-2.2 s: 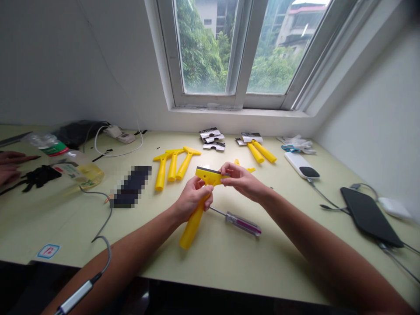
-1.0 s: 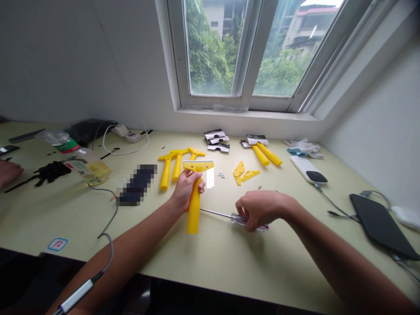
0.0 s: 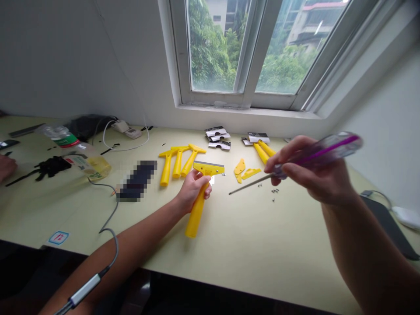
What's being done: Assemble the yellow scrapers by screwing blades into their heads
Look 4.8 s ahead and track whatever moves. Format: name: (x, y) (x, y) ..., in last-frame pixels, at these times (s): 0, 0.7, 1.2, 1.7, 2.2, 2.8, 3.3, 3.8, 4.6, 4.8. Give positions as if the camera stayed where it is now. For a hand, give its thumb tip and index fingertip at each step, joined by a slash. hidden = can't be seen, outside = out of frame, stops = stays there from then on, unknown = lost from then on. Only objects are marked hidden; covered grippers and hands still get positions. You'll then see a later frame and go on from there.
yellow scraper with blade: (200, 196) (204, 208) (203, 207) (202, 207) (202, 208) (206, 210) (196, 199) stops
screwdriver with clear purple handle: (289, 167) (280, 167) (275, 168) (275, 175) (276, 177) (273, 170) (263, 156) stops
left hand: (214, 177)/(208, 173) (223, 190)/(221, 184) (222, 191)/(220, 184) (220, 190)/(219, 185) (220, 191)/(219, 186) (224, 194)/(223, 187) (211, 178)/(206, 173) (208, 176)/(202, 172) stops
right hand: (280, 167)/(279, 161) (282, 164)/(282, 160) (273, 164)/(274, 160) (275, 177)/(273, 172) (277, 186)/(273, 175) (296, 161)/(292, 142) (282, 150)/(281, 135) (276, 160)/(277, 133) (277, 155)/(279, 136) (275, 159)/(277, 135)

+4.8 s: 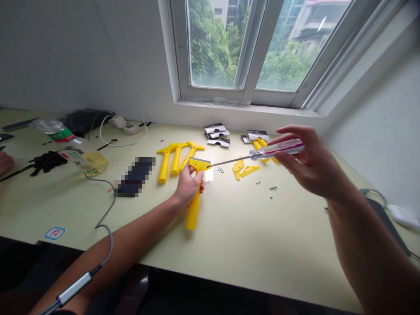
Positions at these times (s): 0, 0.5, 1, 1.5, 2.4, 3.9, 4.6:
yellow scraper with blade: (195, 193) (195, 193) (194, 191) (193, 190) (200, 186) (205, 192) (205, 193)
screwdriver with clear purple handle: (261, 154) (260, 154) (257, 154) (254, 154) (227, 201) stops
left hand: (207, 172)/(200, 168) (206, 171)/(200, 167) (204, 170)/(199, 165) (203, 168)/(197, 165) (209, 167)/(207, 165) (220, 177)/(217, 173) (220, 178)/(218, 174)
right hand: (274, 156)/(277, 132) (271, 154)/(278, 130) (269, 155)/(269, 137) (268, 155)/(267, 145) (229, 175)/(227, 178) (229, 178)/(230, 181) (226, 174)/(225, 175)

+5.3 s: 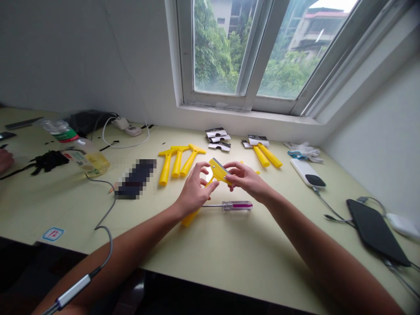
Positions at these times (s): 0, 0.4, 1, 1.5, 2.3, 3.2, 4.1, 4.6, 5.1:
yellow scraper with blade: (206, 191) (205, 190) (206, 194) (207, 203) (206, 202) (204, 198) (199, 192) (202, 195) (203, 198)
screwdriver with clear purple handle: (227, 206) (227, 206) (227, 206) (227, 206) (227, 206) (227, 206) (269, 174) (280, 175) (294, 174)
left hand: (219, 182)/(213, 167) (214, 184)/(223, 178) (219, 180)/(221, 173) (221, 183)/(223, 176) (225, 189)/(220, 181) (220, 179)/(214, 173) (213, 173)/(208, 167) (217, 177)/(211, 172) (219, 179)/(214, 174)
right hand: (226, 177)/(223, 170) (261, 179)/(261, 181) (261, 183)/(260, 185) (231, 177)/(228, 178) (227, 179)/(232, 177) (234, 177)/(238, 180) (277, 161)/(274, 154) (263, 183)/(263, 183) (273, 177)/(270, 176)

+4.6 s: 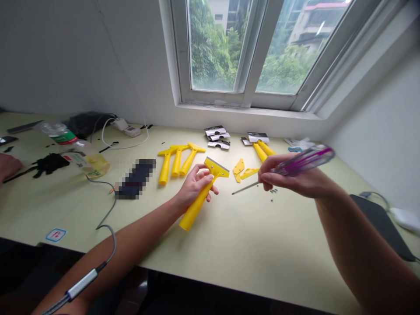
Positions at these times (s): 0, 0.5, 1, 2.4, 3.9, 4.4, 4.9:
screwdriver with clear purple handle: (279, 171) (291, 170) (285, 162) (269, 153) (261, 155) (260, 157) (260, 153)
right hand: (261, 181)/(261, 180) (271, 174)/(268, 173) (264, 162)/(268, 149) (284, 147)/(290, 129) (281, 151)/(274, 135) (280, 151)/(283, 129) (277, 153)/(284, 127)

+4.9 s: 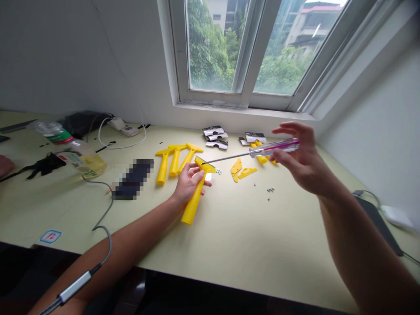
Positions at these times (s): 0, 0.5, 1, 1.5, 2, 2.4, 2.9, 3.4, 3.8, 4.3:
yellow scraper with blade: (197, 190) (196, 189) (196, 189) (195, 189) (187, 176) (196, 183) (199, 185) (197, 183) (191, 178) (182, 169)
screwdriver with clear purple handle: (257, 152) (255, 154) (254, 155) (258, 153) (237, 189) (226, 208) stops
black and white card sleeve: (217, 144) (217, 144) (217, 144) (217, 144) (217, 144) (217, 144) (217, 144) (216, 144) (224, 151) (201, 195)
left hand: (207, 169)/(200, 168) (207, 169)/(199, 165) (207, 169)/(199, 166) (206, 168)/(200, 163) (189, 160)/(187, 150) (205, 170)/(196, 163) (202, 167)/(197, 164) (198, 166)/(200, 161) (191, 160)/(194, 162) (176, 151)/(179, 156)
right hand: (274, 152)/(281, 127) (270, 154)/(273, 134) (268, 155)/(274, 135) (276, 151)/(279, 143) (250, 190)/(260, 184) (238, 216)/(240, 208) (234, 165)/(234, 167) (217, 150)/(221, 137) (232, 157)/(233, 144) (219, 206)/(213, 183)

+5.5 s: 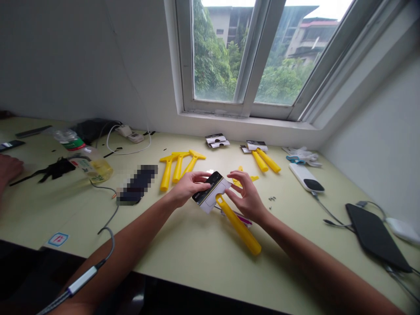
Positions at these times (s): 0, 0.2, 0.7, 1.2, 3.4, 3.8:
yellow scraper with blade: (231, 216) (231, 216) (241, 219) (226, 183) (260, 161) (260, 161)
black and white card sleeve: (211, 192) (212, 191) (222, 192) (209, 174) (254, 147) (254, 147)
left hand: (213, 185)/(215, 175) (214, 184)/(215, 175) (221, 193)/(225, 189) (205, 171)/(203, 171) unknown
right hand: (227, 190)/(229, 177) (224, 188)/(222, 177) (230, 181)/(228, 184) (234, 198)/(228, 190) (185, 166)/(187, 163) unknown

